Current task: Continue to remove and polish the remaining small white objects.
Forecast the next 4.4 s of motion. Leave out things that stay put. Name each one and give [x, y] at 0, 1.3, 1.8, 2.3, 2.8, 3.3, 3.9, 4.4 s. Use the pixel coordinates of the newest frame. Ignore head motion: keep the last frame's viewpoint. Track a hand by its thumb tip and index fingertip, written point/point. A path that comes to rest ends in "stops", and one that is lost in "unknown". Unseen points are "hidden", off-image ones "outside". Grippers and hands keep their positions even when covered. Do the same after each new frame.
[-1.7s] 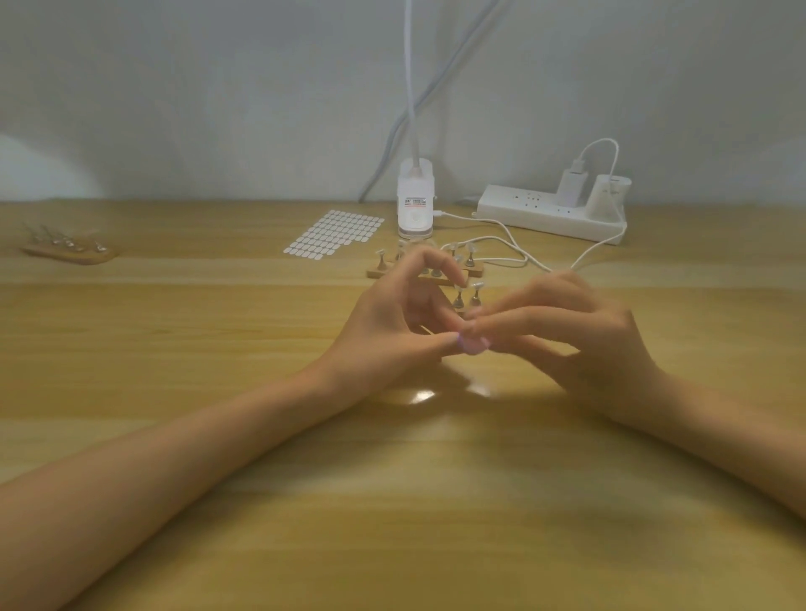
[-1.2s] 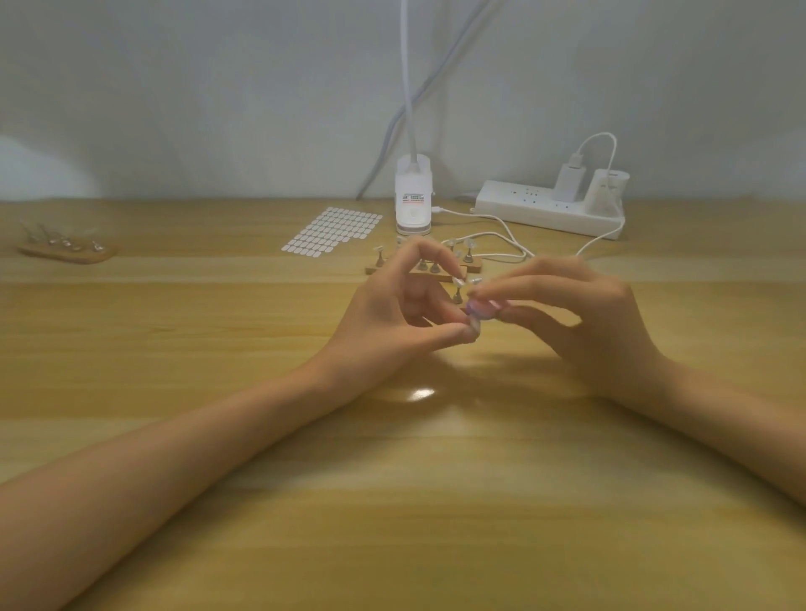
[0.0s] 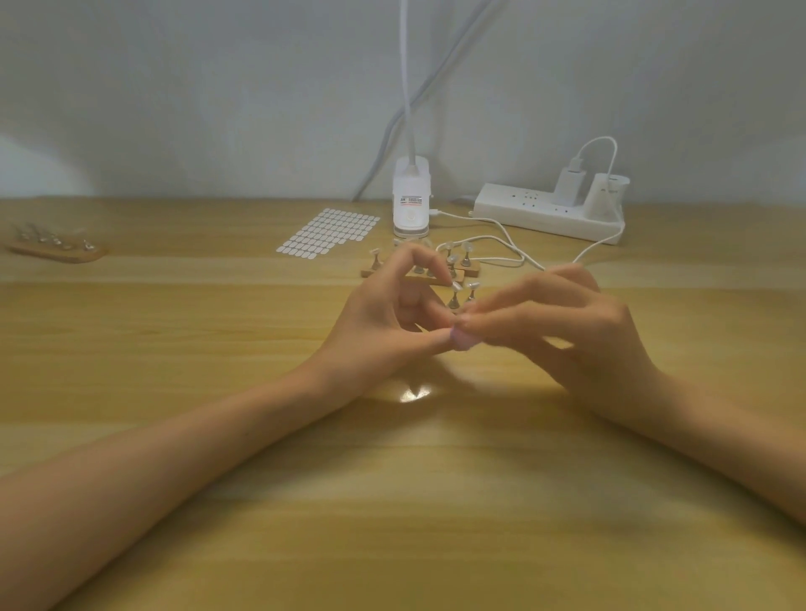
pink nail buffer block: [465, 338] [489, 299] [461, 335] [473, 318] [474, 317] [458, 346] [476, 321] [459, 348]
white nail tip on metal stand: hidden [455, 318] [458, 324] [462, 330] [465, 336] hidden hidden hidden
left hand: [469, 333]/[445, 285] [466, 322]/[445, 270] [484, 324]/[460, 271] [479, 327]/[453, 273] [477, 329]/[457, 275] [482, 332]/[460, 274] stops
right hand: [485, 323]/[470, 315] [490, 309]/[481, 289] [475, 324]/[465, 311] [479, 321]/[466, 305] [481, 319]/[469, 301] [473, 332]/[460, 315] [481, 323]/[466, 303] [473, 333]/[460, 317]

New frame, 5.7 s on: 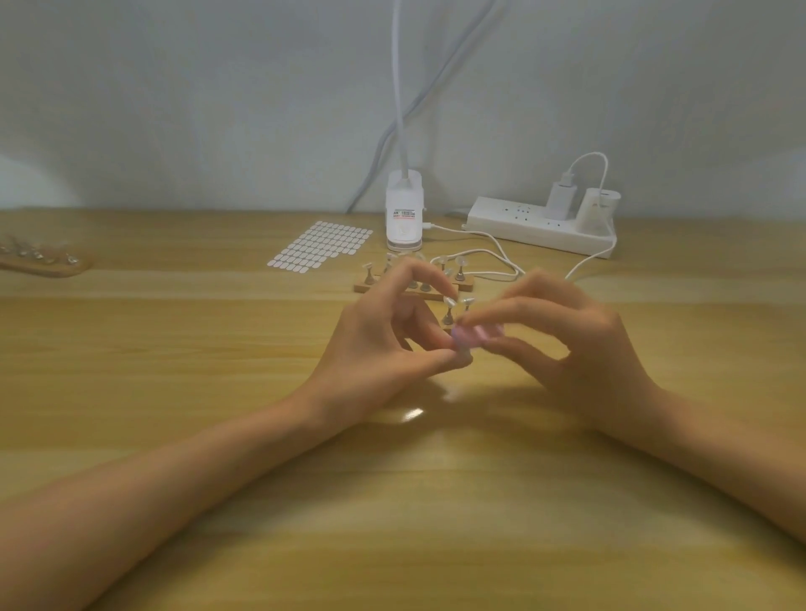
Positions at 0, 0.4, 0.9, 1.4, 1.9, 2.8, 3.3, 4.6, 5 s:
pink nail buffer block: [476, 334] [475, 327] [470, 343] [461, 364] [458, 365] [471, 351] [458, 367] [476, 336] [471, 341]
right hand: [476, 336]/[463, 320] [478, 335]/[465, 317] [476, 342]/[459, 332] [471, 353]/[454, 341] [475, 348]/[458, 335] [476, 343]/[460, 329] [473, 351]/[456, 339] [477, 339]/[464, 325] [478, 340]/[462, 325]

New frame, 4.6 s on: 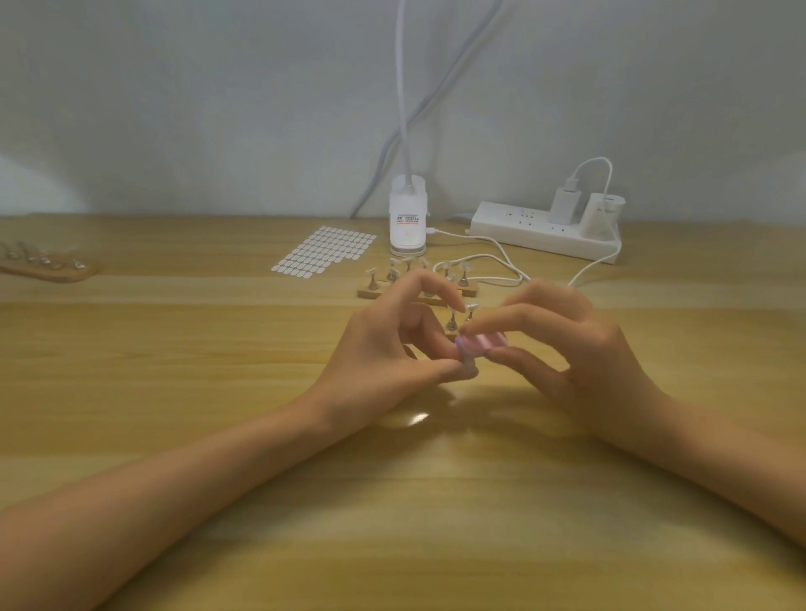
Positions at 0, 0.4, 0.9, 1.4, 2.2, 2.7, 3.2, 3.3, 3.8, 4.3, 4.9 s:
pink nail buffer block: [480, 343] [475, 348] [477, 344] [476, 350] [474, 358] [468, 370] [478, 362] [478, 357] [482, 342] [482, 348] [473, 365]
right hand: [481, 346]/[467, 331] [482, 347]/[466, 332] [482, 345]/[466, 332] [479, 348]/[462, 333] [477, 356]/[463, 343] [478, 357]/[461, 347] [482, 354]/[467, 343] [482, 353]/[468, 340] [484, 351]/[468, 334] [482, 353]/[466, 336] [481, 359]/[461, 346]

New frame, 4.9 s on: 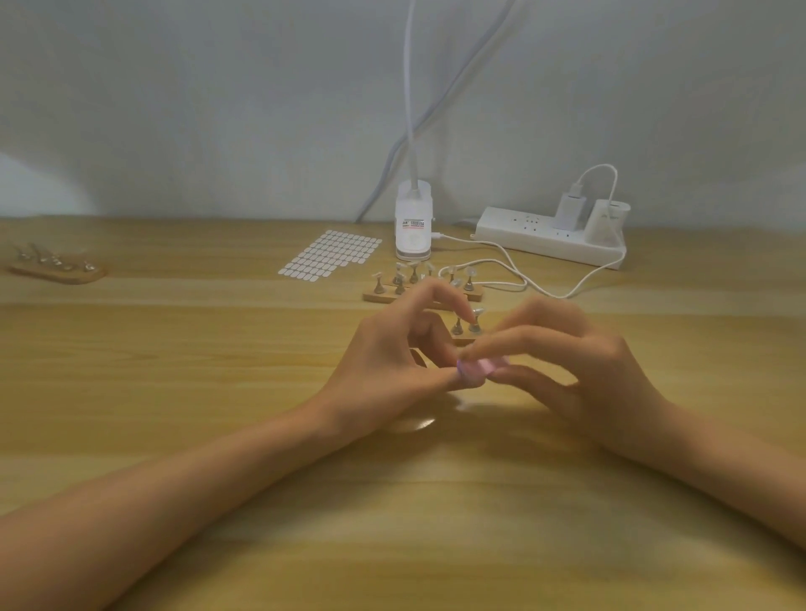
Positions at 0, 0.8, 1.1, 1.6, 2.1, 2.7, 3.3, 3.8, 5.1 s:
pink nail buffer block: [480, 369] [481, 369] [471, 383] [477, 371] [486, 355] [471, 385] [485, 354] [487, 355] [490, 347]

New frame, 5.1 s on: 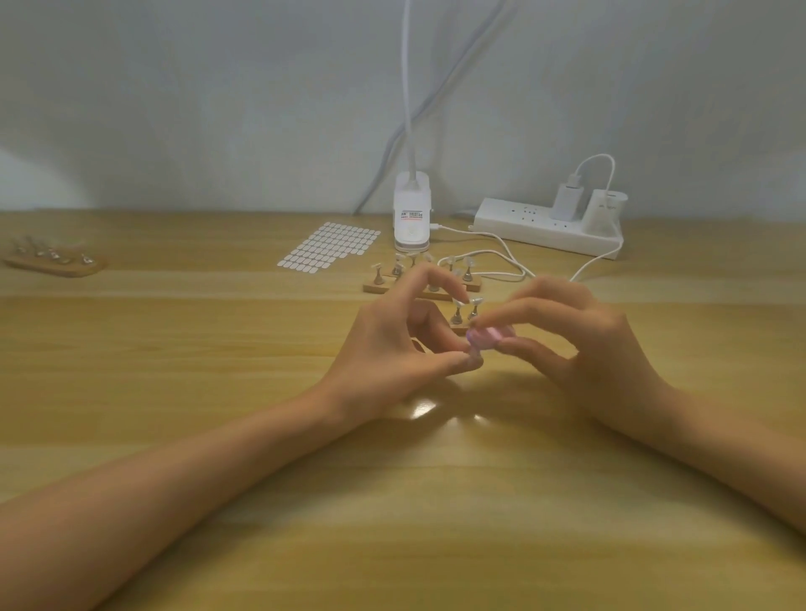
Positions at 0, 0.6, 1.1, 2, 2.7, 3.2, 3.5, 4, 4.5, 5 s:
pink nail buffer block: [490, 335] [478, 356] [492, 329] [486, 334] [487, 331] [496, 319] [495, 320] [486, 341] [480, 346] [484, 335]
white nail tip on metal stand: [475, 357] [473, 350] [471, 345] [465, 351] [467, 348] [471, 338] [472, 337] [471, 342] [469, 347] [467, 352]
left hand: [485, 357]/[465, 301] [491, 354]/[468, 300] [476, 352]/[464, 299] [479, 339]/[451, 294] stops
right hand: [488, 340]/[475, 326] [490, 344]/[469, 337] [496, 333]/[481, 317] [495, 334]/[477, 317] [490, 334]/[477, 320] [495, 326]/[486, 308] [491, 328]/[486, 313] [490, 333]/[477, 319] [483, 340]/[471, 324] [487, 334]/[475, 319]

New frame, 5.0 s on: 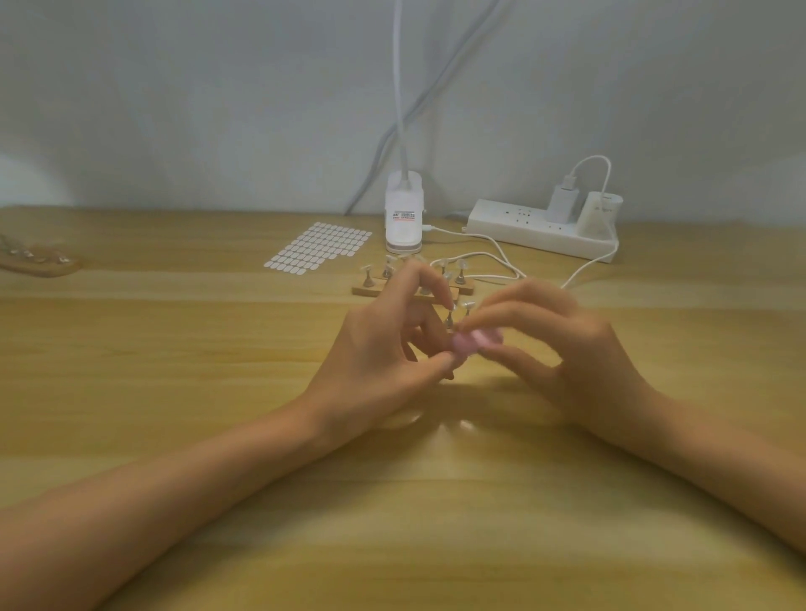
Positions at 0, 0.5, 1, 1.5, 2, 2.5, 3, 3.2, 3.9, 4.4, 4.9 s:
pink nail buffer block: [476, 340] [480, 333] [486, 327] [488, 326] [493, 323] [489, 325] [492, 315] [492, 310] [494, 304] [507, 295] [492, 317]
white nail tip on metal stand: [458, 359] [462, 353] [464, 349] [462, 346] [465, 347] [446, 301] [431, 314] [431, 312] [429, 317] stops
white nail tip on metal stand: [450, 319] [450, 319] [450, 319] [450, 319] [450, 319] [450, 319] [450, 319] [450, 319] [471, 325] [487, 330] [479, 336]
left hand: [472, 349]/[447, 307] [470, 352]/[452, 306] [465, 356]/[452, 311] [472, 350]/[450, 304] [468, 353]/[445, 305] [457, 307]/[451, 252] [441, 324]/[441, 275] [440, 326]/[447, 274] [453, 317]/[486, 262] [479, 327]/[481, 261] [483, 331]/[471, 273]
right hand: [479, 339]/[467, 324] [482, 338]/[467, 321] [485, 335]/[474, 317] [486, 334]/[479, 318] [490, 330]/[483, 314] [489, 331]/[482, 316] [489, 323]/[487, 309] [489, 317]/[489, 305] [491, 309]/[492, 293] [504, 297]/[504, 285] [489, 324]/[484, 301]

